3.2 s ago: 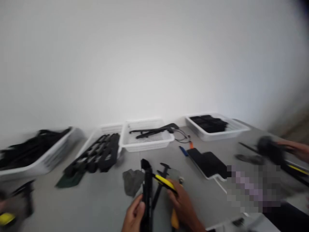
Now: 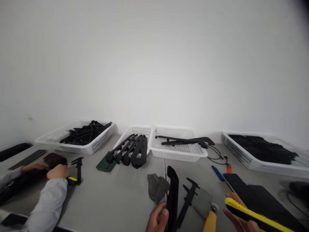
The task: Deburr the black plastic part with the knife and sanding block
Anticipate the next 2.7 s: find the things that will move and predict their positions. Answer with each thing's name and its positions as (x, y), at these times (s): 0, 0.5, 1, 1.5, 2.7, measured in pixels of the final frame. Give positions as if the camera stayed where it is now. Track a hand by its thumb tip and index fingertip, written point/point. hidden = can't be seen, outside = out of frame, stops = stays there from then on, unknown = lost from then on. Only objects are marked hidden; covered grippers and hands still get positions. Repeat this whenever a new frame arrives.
long black plastic part: (173, 203) (173, 205) (172, 207) (172, 210) (171, 212)
yellow and black utility knife: hidden hidden (196, 216) (199, 212) (195, 226)

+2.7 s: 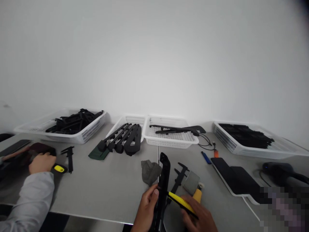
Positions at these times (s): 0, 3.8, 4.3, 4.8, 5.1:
left hand: (155, 190)/(157, 184) (156, 194)/(154, 184) stops

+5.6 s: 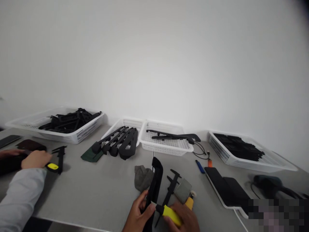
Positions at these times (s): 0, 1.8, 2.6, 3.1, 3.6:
long black plastic part: (153, 195) hidden (150, 189) stops
yellow and black utility knife: (171, 215) (223, 215) (233, 221) outside (234, 224)
right hand: (164, 217)/(168, 213) (231, 211)/(218, 209) (223, 210)/(226, 207) (243, 222)/(263, 230) (224, 215)/(231, 208)

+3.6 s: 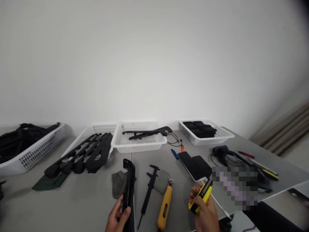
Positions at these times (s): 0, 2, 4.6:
yellow and black utility knife: (201, 197) (159, 210) (152, 199)
right hand: (193, 193)/(199, 184) (157, 219)/(154, 205) (152, 202)/(147, 191)

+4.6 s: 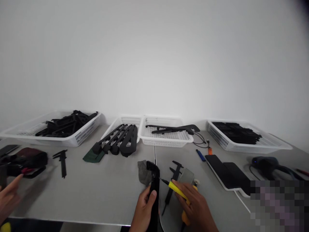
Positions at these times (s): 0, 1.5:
yellow and black utility knife: (178, 190) (178, 184)
right hand: (177, 193)/(172, 182) (175, 184)/(169, 173)

